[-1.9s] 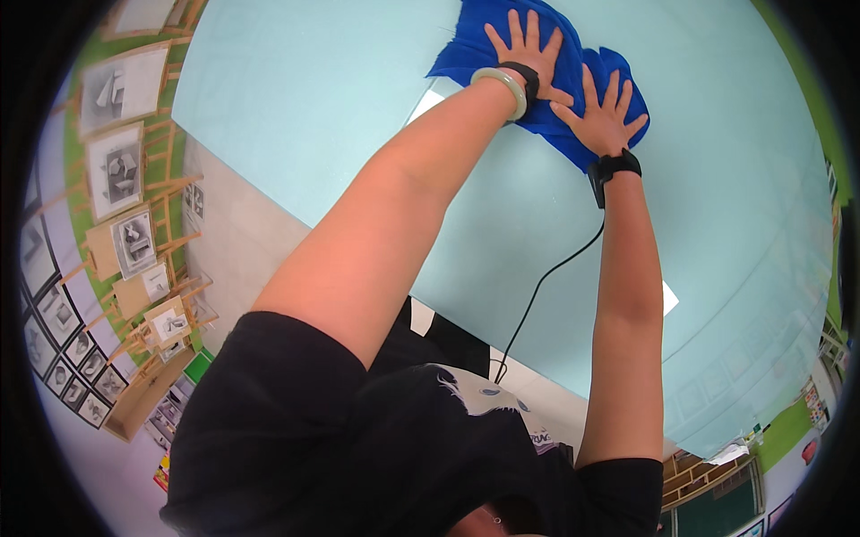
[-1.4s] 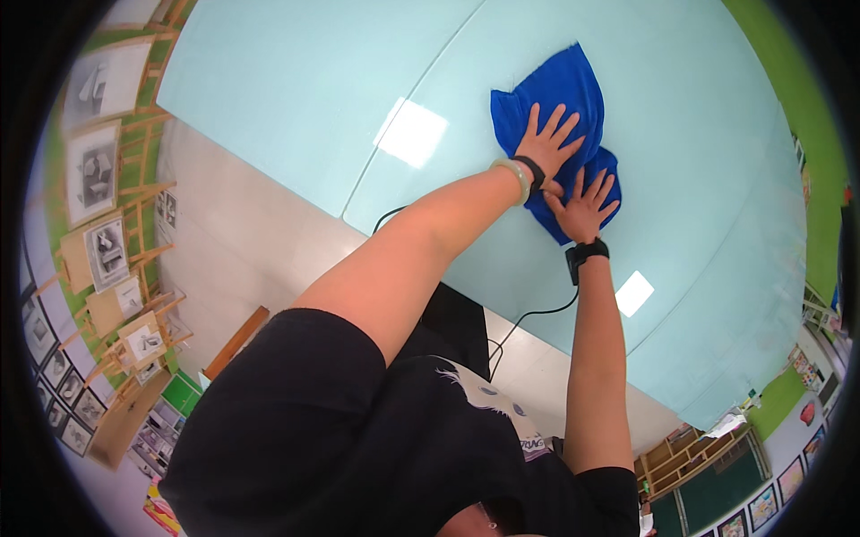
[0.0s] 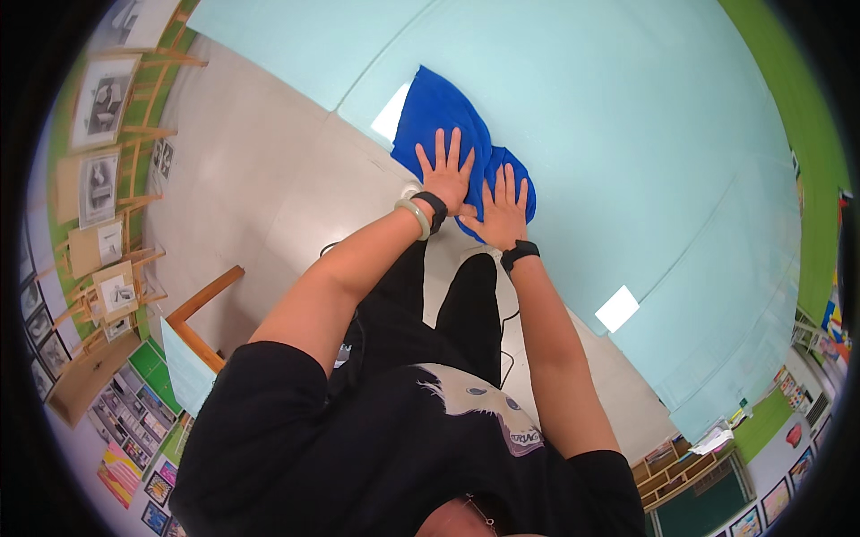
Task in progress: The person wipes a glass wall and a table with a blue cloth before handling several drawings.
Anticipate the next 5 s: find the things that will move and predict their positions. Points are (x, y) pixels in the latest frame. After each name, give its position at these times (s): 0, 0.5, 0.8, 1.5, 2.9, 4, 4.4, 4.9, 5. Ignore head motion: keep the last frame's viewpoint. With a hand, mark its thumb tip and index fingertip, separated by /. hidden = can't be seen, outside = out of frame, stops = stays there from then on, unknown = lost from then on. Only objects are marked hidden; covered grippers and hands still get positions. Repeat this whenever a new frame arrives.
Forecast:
blue cloth: (464, 154) (462, 154) (461, 165) (479, 172) (488, 231) (548, 257) (520, 270) (460, 229) (454, 231)
left hand: (473, 213)/(468, 149) (473, 219)/(470, 159) (471, 219)/(473, 160) (479, 204)/(500, 152) (511, 256)/(481, 219) (540, 305)/(555, 272) (504, 310)/(519, 279) (455, 268)/(451, 227) (455, 272)/(447, 225)
right hand: (464, 216)/(484, 177) (466, 224)/(483, 187) (459, 218)/(486, 184) (462, 202)/(508, 177) (504, 266)/(503, 224) (522, 303)/(567, 275) (489, 307)/(541, 278) (442, 273)/(472, 230) (445, 278)/(464, 237)

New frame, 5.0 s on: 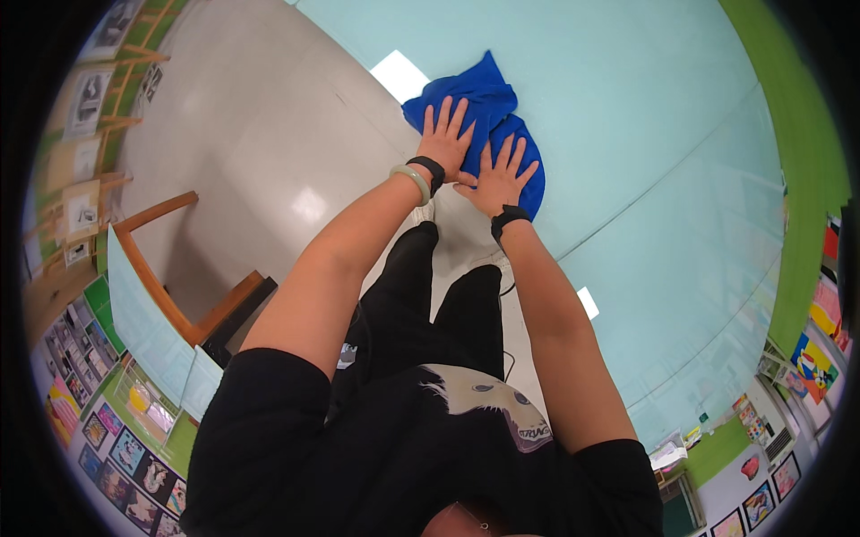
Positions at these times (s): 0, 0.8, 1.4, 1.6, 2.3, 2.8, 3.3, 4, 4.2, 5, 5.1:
blue cloth: (480, 130) (534, 221) (581, 279) (598, 275) (585, 169) (517, 187) (558, 246) (633, 287) (627, 303) (585, 285) (580, 272)
left hand: (473, 181)/(473, 123) (534, 276)/(538, 223) (575, 320)/(605, 290) (588, 306)/(620, 282) (579, 196)/(600, 147) (513, 232)/(517, 175) (554, 282)/(563, 229) (624, 322)/(650, 287) (618, 337)/(646, 311) (564, 319)/(592, 285) (558, 307)/(583, 269)
right hand: (458, 187)/(490, 140) (522, 281)/(547, 246) (561, 317)/(590, 308) (574, 298)/(603, 297) (558, 197)/(608, 177) (500, 239)/(520, 203) (549, 288)/(568, 260) (617, 319)/(639, 309) (608, 332)/(631, 327) (552, 315)/(581, 296) (547, 304)/(575, 282)

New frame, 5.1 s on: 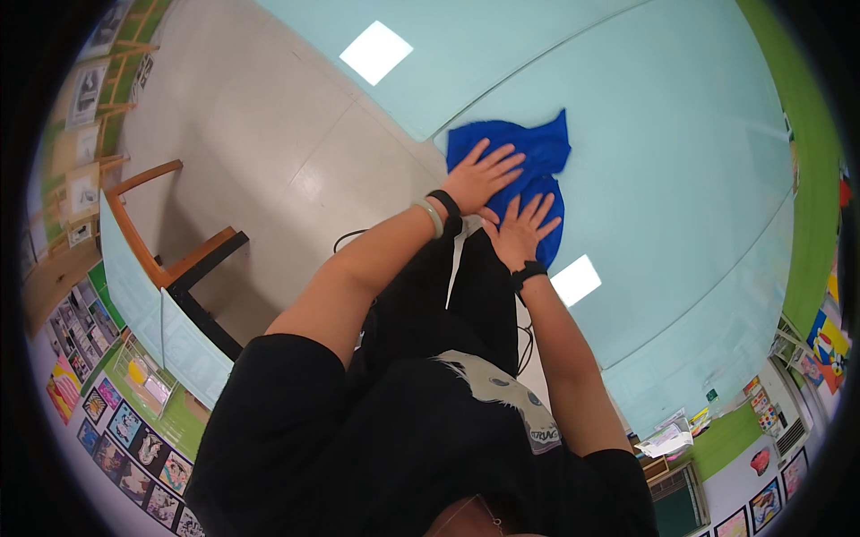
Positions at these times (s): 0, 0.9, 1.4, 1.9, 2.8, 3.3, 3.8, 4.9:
blue cloth: (517, 179) (489, 166) (553, 220) (608, 272) (660, 236) (655, 124) (565, 130) (584, 302)
left hand: (491, 220)/(517, 170) (491, 226)/(485, 163) (557, 255)/(565, 198) (601, 311)/(629, 277) (651, 251)/(676, 237) (645, 141)/(666, 105) (568, 171)/(569, 107) (577, 340)/(599, 303)
right hand: (483, 222)/(517, 195) (490, 234)/(503, 201) (556, 263)/(575, 238) (593, 314)/(621, 304) (642, 253)/(677, 258) (635, 151)/(678, 139) (561, 186)/(592, 133) (569, 336)/(592, 318)

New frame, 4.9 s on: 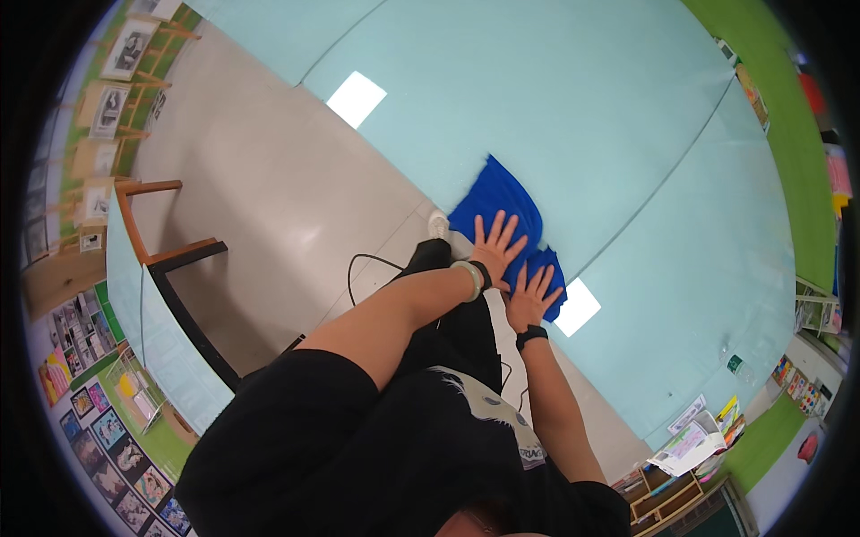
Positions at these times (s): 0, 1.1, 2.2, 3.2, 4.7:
blue cloth: (508, 239) (461, 177) (553, 275) (643, 239) (623, 222)
left hand: (510, 288)/(524, 235) (454, 226)/(466, 169) (553, 312)/(565, 256) (643, 257)/(670, 230) (603, 249)/(629, 212)
right hand: (502, 289)/(525, 261) (452, 233)/(471, 199) (549, 323)/(575, 295) (616, 271)/(655, 249) (582, 269)/(629, 233)

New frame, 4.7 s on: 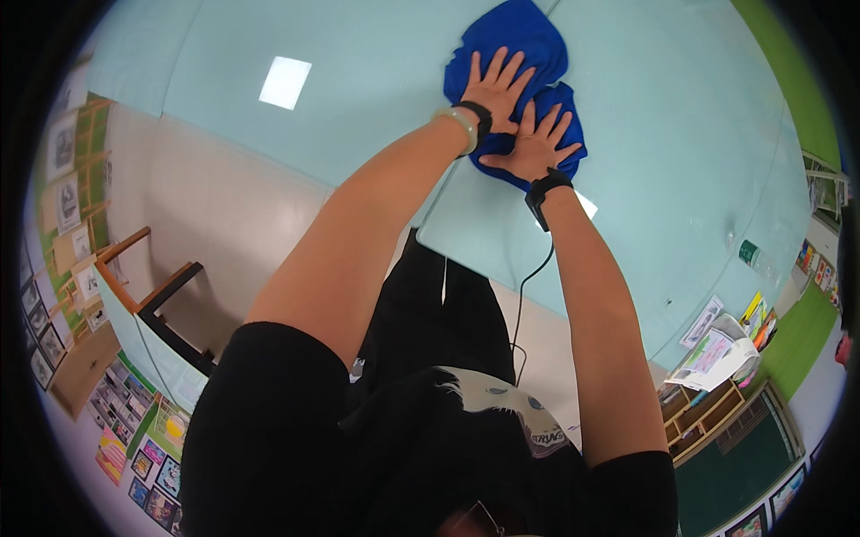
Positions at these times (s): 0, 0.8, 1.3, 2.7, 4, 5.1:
blue cloth: (517, 91) (492, 207) (537, 225) (631, 124) (649, 224) (527, 232)
left hand: (508, 133)/(523, 77) (513, 250)/(498, 192) (556, 252)/(564, 191) (630, 138)/(651, 93) (638, 266)/(659, 224) (523, 267)/(516, 217)
right hand: (481, 164)/(533, 103) (495, 270)/(515, 226) (529, 272)/(565, 227) (612, 163)/(650, 118) (619, 273)/(661, 234) (513, 289)/(536, 226)

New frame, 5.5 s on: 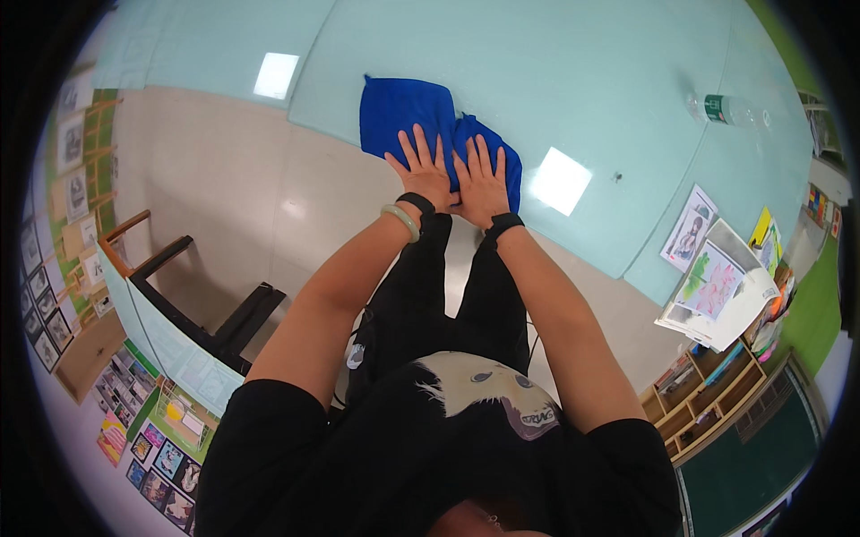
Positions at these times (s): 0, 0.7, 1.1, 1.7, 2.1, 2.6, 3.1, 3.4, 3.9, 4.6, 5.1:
blue cloth: (437, 141) (535, 110) (605, 111) (612, 175) (560, 187) (429, 142) (459, 145) (543, 168) (613, 182) (601, 210) (600, 158)
left hand: (460, 194)/(432, 135) (556, 137)/(526, 74) (621, 139)/(620, 81) (606, 225)/(630, 180) (543, 235)/(564, 192) (432, 181)/(420, 132) (484, 198)/(458, 139) (569, 196)/(548, 135) (624, 226)/(634, 172) (585, 261)/(603, 217) (599, 166)/(605, 115)
right hand: (445, 206)/(453, 150) (540, 147)/(552, 96) (606, 144)/(633, 107) (583, 221)/(628, 199) (521, 238)/(568, 209) (417, 198)/(436, 145) (470, 210)/(478, 164) (556, 205)/(569, 160) (615, 227)/(640, 195) (565, 264)/(598, 232) (601, 215)/(626, 177)

